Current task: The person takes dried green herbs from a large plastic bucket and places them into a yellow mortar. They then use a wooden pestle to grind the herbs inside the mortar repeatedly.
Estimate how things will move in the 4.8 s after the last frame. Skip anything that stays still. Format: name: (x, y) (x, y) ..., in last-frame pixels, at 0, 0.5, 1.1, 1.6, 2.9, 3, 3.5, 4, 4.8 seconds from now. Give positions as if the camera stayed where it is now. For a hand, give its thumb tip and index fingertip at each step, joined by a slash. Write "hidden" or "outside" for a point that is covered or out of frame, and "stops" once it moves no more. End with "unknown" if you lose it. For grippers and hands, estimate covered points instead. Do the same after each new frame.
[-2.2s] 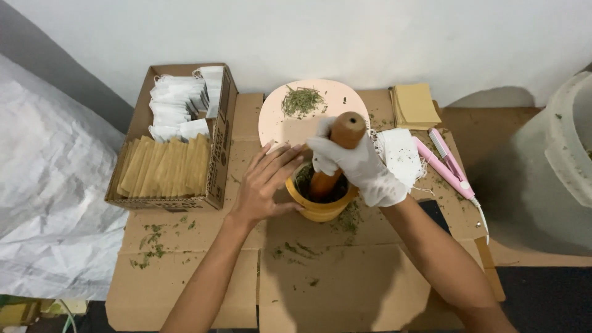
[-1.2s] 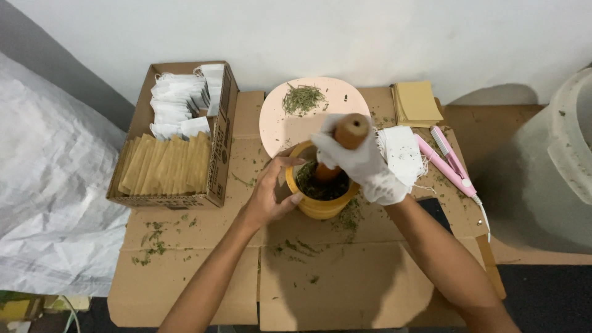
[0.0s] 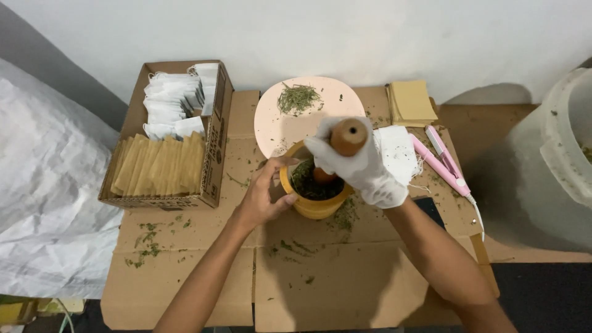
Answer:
wooden pestle: (337, 154) (340, 154) (334, 152) (338, 145) (333, 161) (329, 160) (345, 152) (340, 147) (325, 157)
right hand: (305, 143)/(316, 154) (306, 141)/(320, 159) (311, 132)/(325, 146) (320, 121)/(327, 130) (307, 147)/(321, 159) (298, 145)/(314, 157) (307, 145)/(324, 157) (318, 132)/(327, 135) (299, 147)/(305, 154)

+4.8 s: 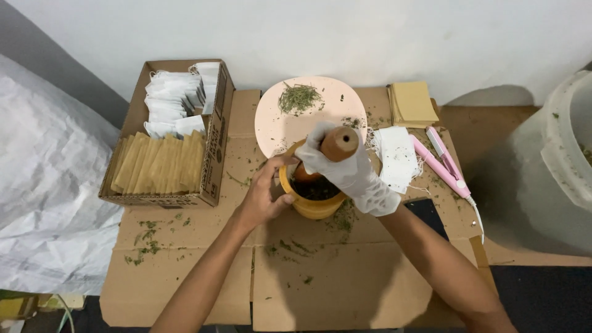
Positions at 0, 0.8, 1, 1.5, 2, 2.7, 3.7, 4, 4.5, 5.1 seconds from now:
wooden pestle: (324, 157) (332, 162) (321, 168) (328, 165) (332, 159) (333, 151) (337, 160) (331, 156) (329, 161) (335, 159)
left hand: (295, 199)/(295, 160) (295, 201)/(297, 159) (292, 202)/(292, 160) (297, 206)/(297, 162) (295, 203)/(296, 161) (296, 202)/(298, 161) (300, 202)/(300, 162) (321, 216)/(306, 165) (324, 219)/(301, 160) (312, 223)/(293, 168)
right hand: (299, 147)/(304, 154) (309, 164)/(314, 163) (296, 167)/(301, 163) (301, 170)/(304, 162) (284, 162)/(298, 163) (303, 139)/(315, 150) (304, 149)/(322, 159) (304, 146)/(316, 151) (302, 153)/(316, 155) (298, 156)/(306, 151)

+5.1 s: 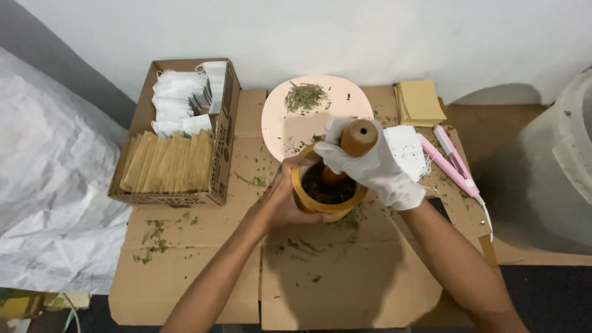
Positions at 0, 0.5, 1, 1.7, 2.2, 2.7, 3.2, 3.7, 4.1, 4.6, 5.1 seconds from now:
wooden pestle: (346, 154) (341, 153) (342, 160) (352, 156) (345, 153) (359, 155) (353, 166) (351, 160) (336, 160) (355, 147) (347, 166)
right hand: (309, 152)/(317, 147) (306, 147)/(316, 147) (310, 159)/(322, 160) (325, 140)/(338, 148) (310, 147)/(322, 155) (332, 150)/(337, 145) (310, 157)/(321, 153) (318, 153)/(331, 151) (301, 151)/(316, 156) (305, 147)/(318, 156) (310, 156)/(328, 165)

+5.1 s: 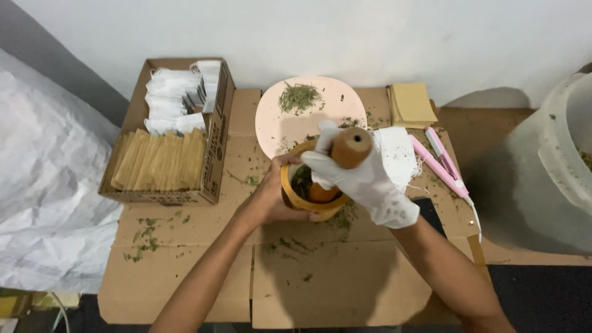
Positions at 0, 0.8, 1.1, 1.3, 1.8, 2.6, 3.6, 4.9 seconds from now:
wooden pestle: (338, 168) (333, 159) (333, 157) (334, 168) (330, 156) (331, 156) (328, 157) (328, 151)
right hand: (302, 158)/(319, 167) (304, 145)/(317, 150) (295, 143)/(317, 162) (300, 155)/(317, 168) (301, 133)/(314, 141) (291, 139)/(312, 134) (293, 148)/(309, 162) (295, 125)/(313, 148)

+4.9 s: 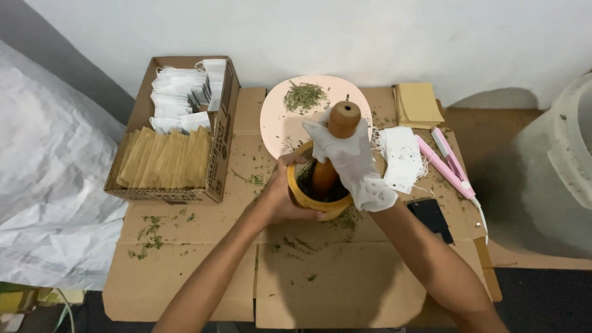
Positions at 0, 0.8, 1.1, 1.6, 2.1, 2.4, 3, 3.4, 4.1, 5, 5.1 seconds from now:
wooden pestle: (334, 151) (338, 155) (330, 153) (336, 151) (332, 155) (334, 150) (337, 153) (338, 148) (342, 156) stops
right hand: (301, 124)/(318, 147) (303, 130)/(314, 147) (299, 134)/(312, 148) (306, 126)/(315, 141) (301, 139)/(313, 150) (302, 130)/(315, 146) (309, 141)/(321, 146) (308, 130)/(325, 145) (312, 144)/(325, 149) (317, 137)/(336, 148) (317, 141)/(330, 141)

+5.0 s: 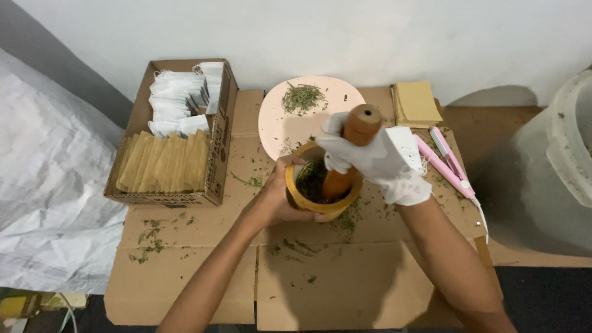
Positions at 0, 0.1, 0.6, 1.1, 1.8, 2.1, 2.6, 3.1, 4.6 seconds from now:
wooden pestle: (349, 155) (346, 157) (332, 156) (333, 154) (355, 159) (334, 154) (339, 154) (336, 155) (342, 148)
right hand: (317, 140)/(336, 151) (317, 144)/(330, 144) (308, 141)/(315, 154) (305, 135)/(320, 151) (324, 146)/(334, 155) (302, 136)/(317, 152) (313, 141)/(327, 144) (299, 135)/(314, 135) (314, 128)/(329, 137)

